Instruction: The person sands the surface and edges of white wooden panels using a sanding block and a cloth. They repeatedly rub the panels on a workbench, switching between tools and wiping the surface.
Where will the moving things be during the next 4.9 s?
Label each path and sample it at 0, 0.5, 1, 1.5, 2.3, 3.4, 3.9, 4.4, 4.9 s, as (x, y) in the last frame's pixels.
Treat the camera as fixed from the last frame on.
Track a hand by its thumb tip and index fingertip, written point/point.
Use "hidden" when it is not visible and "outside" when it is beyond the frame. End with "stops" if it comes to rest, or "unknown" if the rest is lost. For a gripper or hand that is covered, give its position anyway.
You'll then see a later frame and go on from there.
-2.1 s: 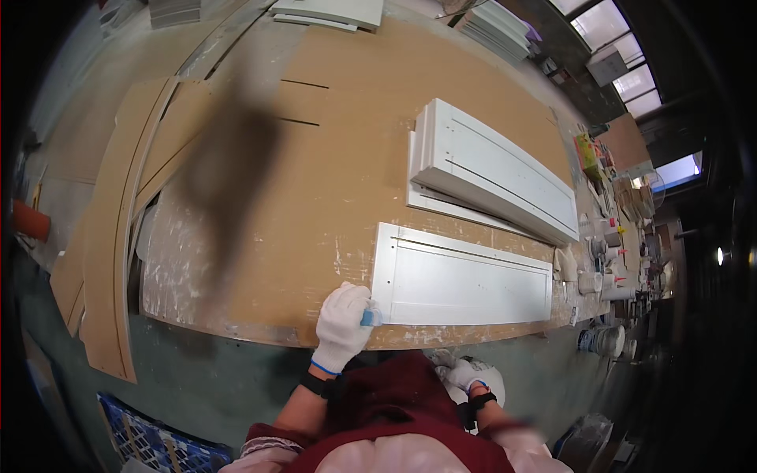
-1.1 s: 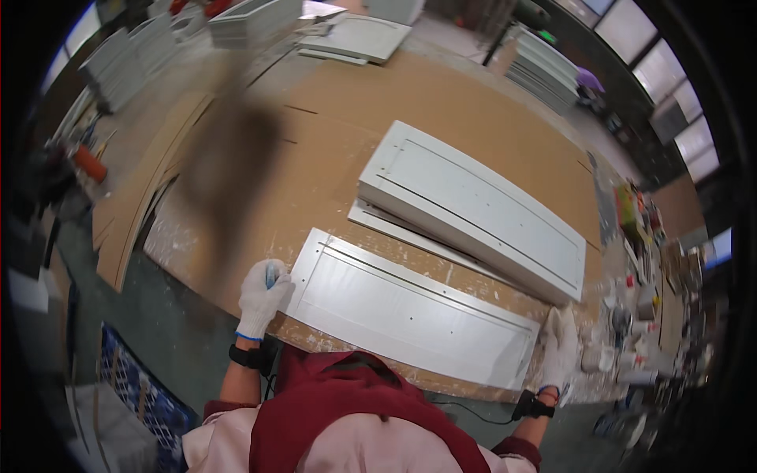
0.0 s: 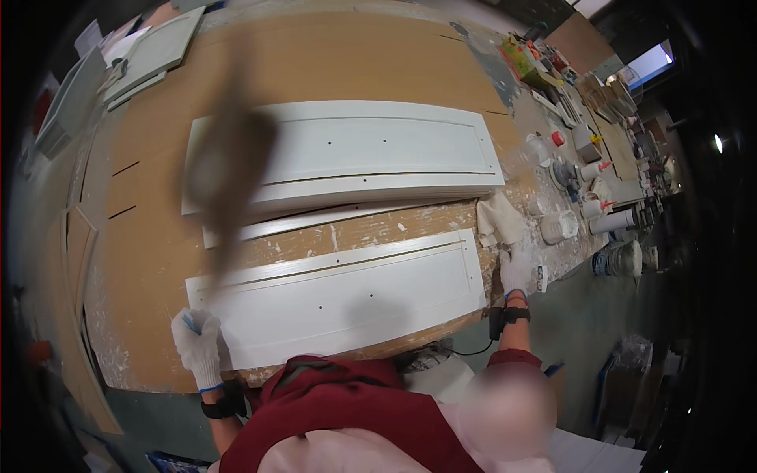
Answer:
blue sanding block: (190, 322) (192, 328) (201, 319) (220, 313) (237, 330) (233, 331) (237, 329) stops
left hand: (211, 322)/(191, 314) (212, 325)/(194, 318) (215, 319)/(204, 318) (230, 323)/(213, 316) (238, 333)/(225, 327) (236, 332)/(218, 329) (237, 335)/(223, 329) stops
right hand: (504, 252)/(512, 247) (517, 252)/(521, 247) (519, 249)/(520, 246) (556, 260)/(562, 247) (265, 297)/(239, 288) (253, 288)/(260, 279) (280, 291)/(263, 277) (242, 292)/(248, 280) (248, 296)/(235, 280)

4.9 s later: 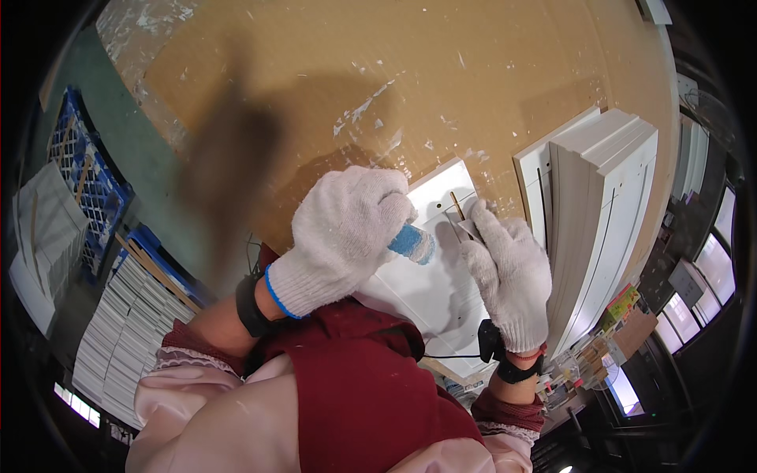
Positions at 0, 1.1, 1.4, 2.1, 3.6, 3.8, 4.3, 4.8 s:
thin metal scraper blade: (470, 231) hidden hidden hidden (458, 219) stops
right hand: (467, 247)/(476, 208) (471, 241)/(474, 202) (470, 243)/(475, 204) (468, 246)/(474, 208) (450, 253)/(470, 203) (456, 250)/(474, 204) (457, 253)/(470, 205) (453, 257)/(474, 207)

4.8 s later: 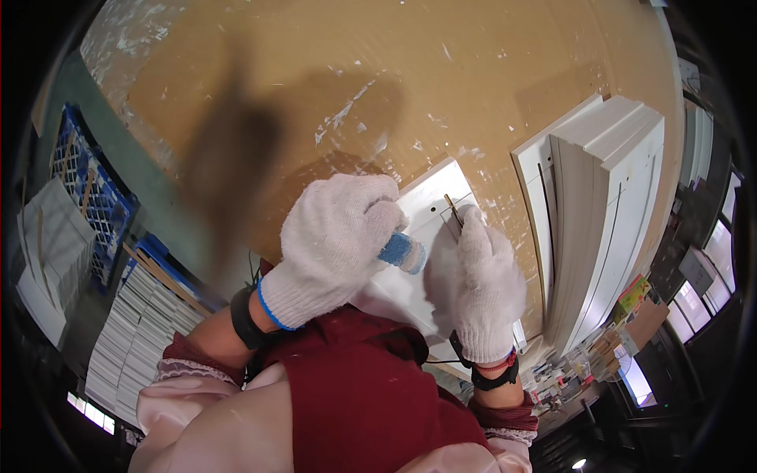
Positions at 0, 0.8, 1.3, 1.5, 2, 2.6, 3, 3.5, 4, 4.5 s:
blue sanding block: (402, 252) (401, 254) (401, 254) (403, 254) (390, 290) (356, 247) (363, 255) (370, 247) (369, 238) (373, 238)
thin metal scraper blade: (457, 221) (458, 224) (444, 237) (438, 243) (422, 260) (407, 216) (418, 220) (420, 217) (417, 211) (419, 211)
left hand: (385, 239)/(380, 220) (388, 240)/(381, 220) (388, 244)/(379, 224) (388, 244)/(379, 225) (406, 304)/(394, 280) (392, 267)/(380, 256) (403, 273)/(391, 251) (401, 266)/(391, 249) (392, 255)/(385, 243) (397, 259)/(390, 236)
right hand: (453, 260)/(472, 208) (465, 252)/(468, 210) (468, 254)/(473, 210) (462, 256)/(469, 213) (420, 281)/(423, 249) (475, 204)/(483, 212) (452, 194)/(471, 200) (447, 193)/(466, 181) (455, 189)/(465, 180) (462, 198)/(466, 191)

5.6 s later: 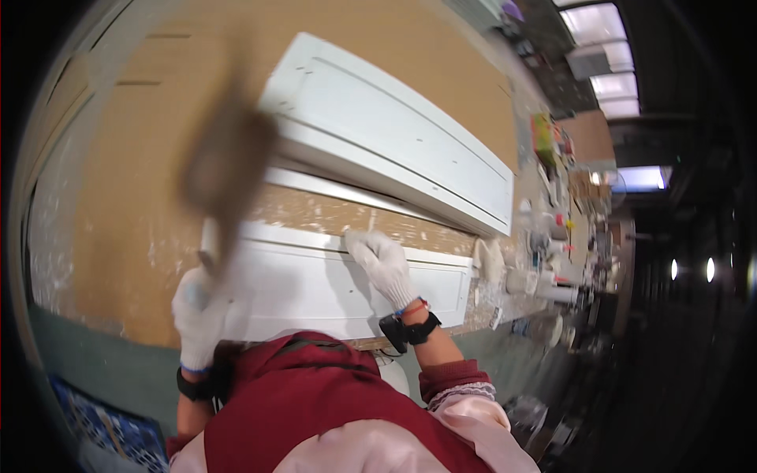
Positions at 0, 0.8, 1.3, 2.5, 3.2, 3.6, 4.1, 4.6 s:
blue sanding block: (199, 298) (176, 277) (205, 270) (218, 269) (216, 266) (207, 262) (177, 268) (215, 326)
thin metal scraper blade: (209, 242) (189, 245) (210, 236) (214, 234) (213, 234) (209, 230) (196, 235) (248, 293)
beige cloth: (488, 260) (489, 256) (288, 247) (259, 238) (266, 240) (283, 231) (457, 296) (491, 284)
left hand: (227, 289)/(216, 276) (199, 262)/(189, 267) (219, 264)/(201, 262) (226, 265)/(205, 261) (226, 263)/(205, 258) (220, 258)/(200, 254) (200, 261)/(187, 260) (252, 317)/(236, 315)
right hand: (356, 247)/(354, 238) (481, 249)/(487, 243) (300, 244)/(287, 223) (251, 207)/(250, 193) (250, 204)/(254, 188) (269, 198)/(277, 186) (475, 265)/(476, 256) (413, 296)/(414, 275)

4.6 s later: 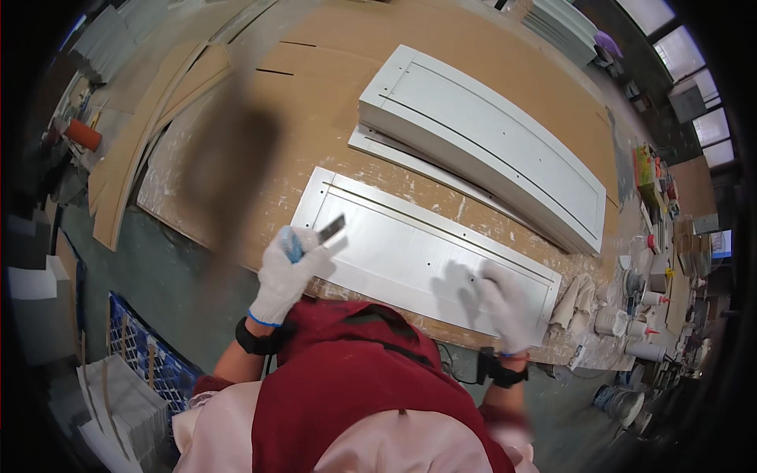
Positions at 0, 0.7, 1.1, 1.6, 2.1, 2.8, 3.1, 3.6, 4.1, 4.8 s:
blue sanding block: (292, 246) (389, 276) (395, 272) (390, 246) (381, 199) (359, 196) (361, 192) (356, 195) (359, 196) (357, 189)
thin metal scraper blade: (331, 228) (413, 251) (414, 248) (377, 209) (285, 201) (322, 224) (322, 224) (319, 220) stops
left hand: (327, 249)/(314, 245) (410, 295)/(397, 285) (412, 288)/(405, 282) (392, 260)/(384, 222) (286, 226)/(276, 200) (324, 241)/(303, 214) (323, 240)/(303, 213) (320, 235)/(302, 206) stops
right hand: (489, 286)/(494, 268) (404, 258)/(388, 254) (412, 257)/(400, 262) (382, 260)/(384, 251) (373, 208)/(382, 190) (353, 201)/(359, 185) (354, 195)/(362, 182) (351, 199)/(358, 183) (354, 200)/(359, 183) (351, 190)/(360, 182)

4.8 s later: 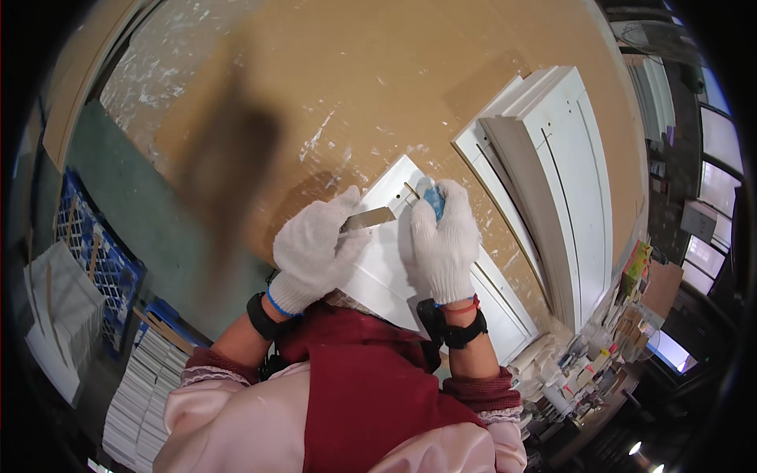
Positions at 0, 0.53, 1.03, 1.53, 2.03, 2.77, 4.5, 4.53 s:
white wooden panel: (414, 271) (414, 271) (414, 271) (433, 272) (421, 253) (401, 262) (418, 258) (418, 258)
blue sanding block: (431, 199) (476, 197) (497, 340) (479, 338) (493, 373) (482, 386) (522, 365) (519, 366)
thin metal scraper blade: (368, 219) (353, 221) (337, 258) (364, 281) (342, 260) (291, 265) (339, 94) (342, 111)
left hand: (360, 235)/(348, 193) (353, 225)/(342, 207) (358, 267)/(345, 255) (352, 285)/(360, 271) (321, 276)/(345, 241) (280, 251)/(299, 241) (353, 117)/(343, 115) (353, 133)/(343, 131)
right hand: (426, 200)/(436, 188) (467, 203)/(476, 191) (490, 334)/(494, 330) (473, 333)/(478, 333) (494, 365)/(496, 362) (482, 377)/(477, 376) (526, 352)/(525, 348) (521, 355)/(522, 350)

